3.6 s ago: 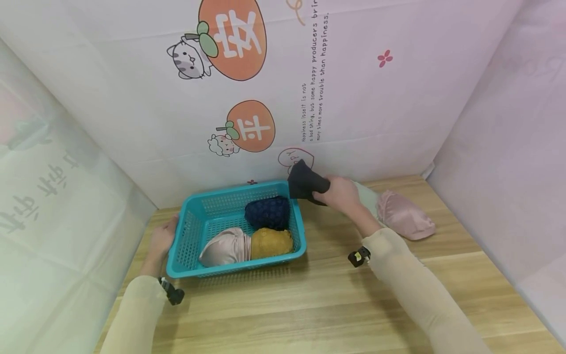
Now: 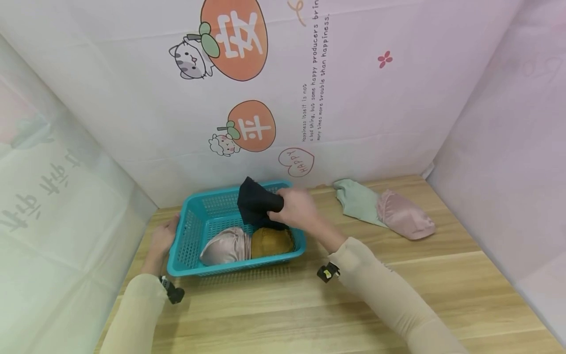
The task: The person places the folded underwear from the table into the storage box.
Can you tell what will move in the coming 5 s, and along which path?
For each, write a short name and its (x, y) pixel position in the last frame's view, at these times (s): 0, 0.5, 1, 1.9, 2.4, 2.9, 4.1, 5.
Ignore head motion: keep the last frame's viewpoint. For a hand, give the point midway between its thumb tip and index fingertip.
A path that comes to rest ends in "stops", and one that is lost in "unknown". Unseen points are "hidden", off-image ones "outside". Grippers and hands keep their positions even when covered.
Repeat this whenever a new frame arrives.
black folded underwear: (258, 200) (249, 207) (240, 212) (224, 221) (217, 227) (213, 233) (220, 246) (221, 246)
right hand: (278, 207) (269, 211) (260, 216) (245, 223) (238, 228) (234, 234) (234, 240) (245, 232)

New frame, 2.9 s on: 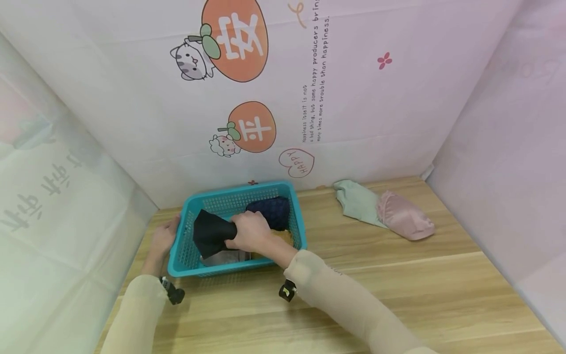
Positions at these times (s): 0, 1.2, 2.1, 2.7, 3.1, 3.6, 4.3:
black folded underwear: (213, 233) (220, 246) stops
right hand: (234, 235) (234, 241) (245, 233) (252, 229) (257, 228) (262, 225) (275, 220)

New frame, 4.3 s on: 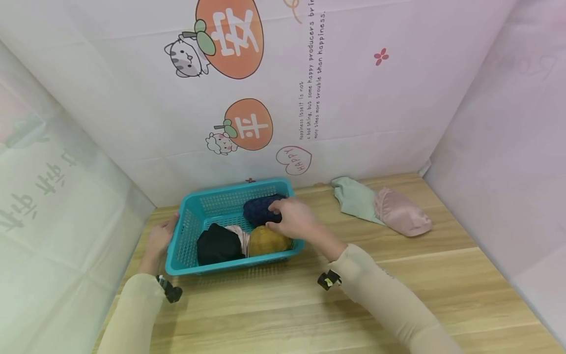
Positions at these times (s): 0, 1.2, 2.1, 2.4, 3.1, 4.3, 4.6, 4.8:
right hand: (273, 218) (296, 212) (310, 210) (313, 210) (319, 208) (342, 204) (347, 203) (350, 203)

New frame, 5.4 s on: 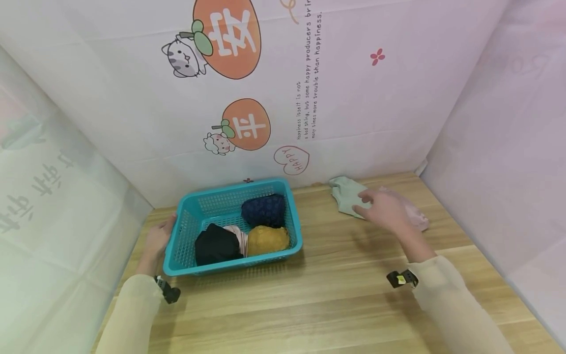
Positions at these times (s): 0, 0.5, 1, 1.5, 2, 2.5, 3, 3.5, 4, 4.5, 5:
pink satin folded underwear: (404, 208) (404, 208) (404, 208) (404, 208) (404, 208) (397, 210) (395, 208) (394, 206) (395, 203) (396, 200) (390, 197)
right hand: (362, 200) (372, 199) (385, 203) (400, 204) (407, 203) (409, 205) (407, 209) (405, 214) (408, 215) (411, 212) (403, 210)

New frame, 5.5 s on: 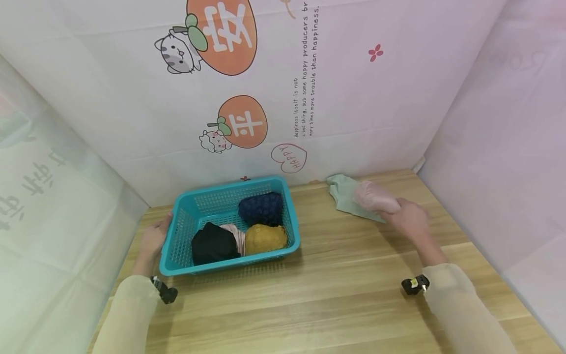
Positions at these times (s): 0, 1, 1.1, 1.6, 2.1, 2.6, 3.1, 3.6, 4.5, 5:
pink satin folded underwear: (378, 198) (358, 195) (356, 195) (344, 194) (326, 192) (306, 191) (292, 193) (282, 191) (254, 192) (239, 194)
right hand: (391, 209) (375, 208) (373, 207) (361, 202) (343, 202) (321, 200) (309, 201) (301, 201) (276, 201) (262, 201)

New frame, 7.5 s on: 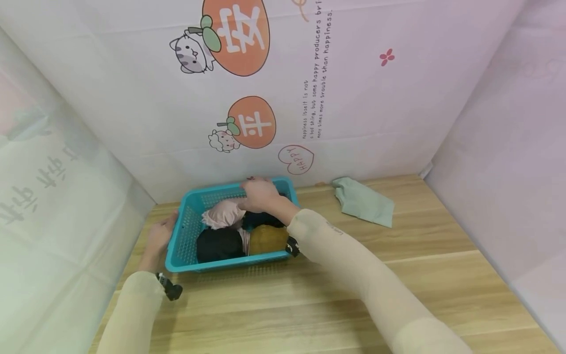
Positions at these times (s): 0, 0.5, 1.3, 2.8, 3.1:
right hand: (244, 197) (253, 198) (266, 199) (292, 197) (296, 196)

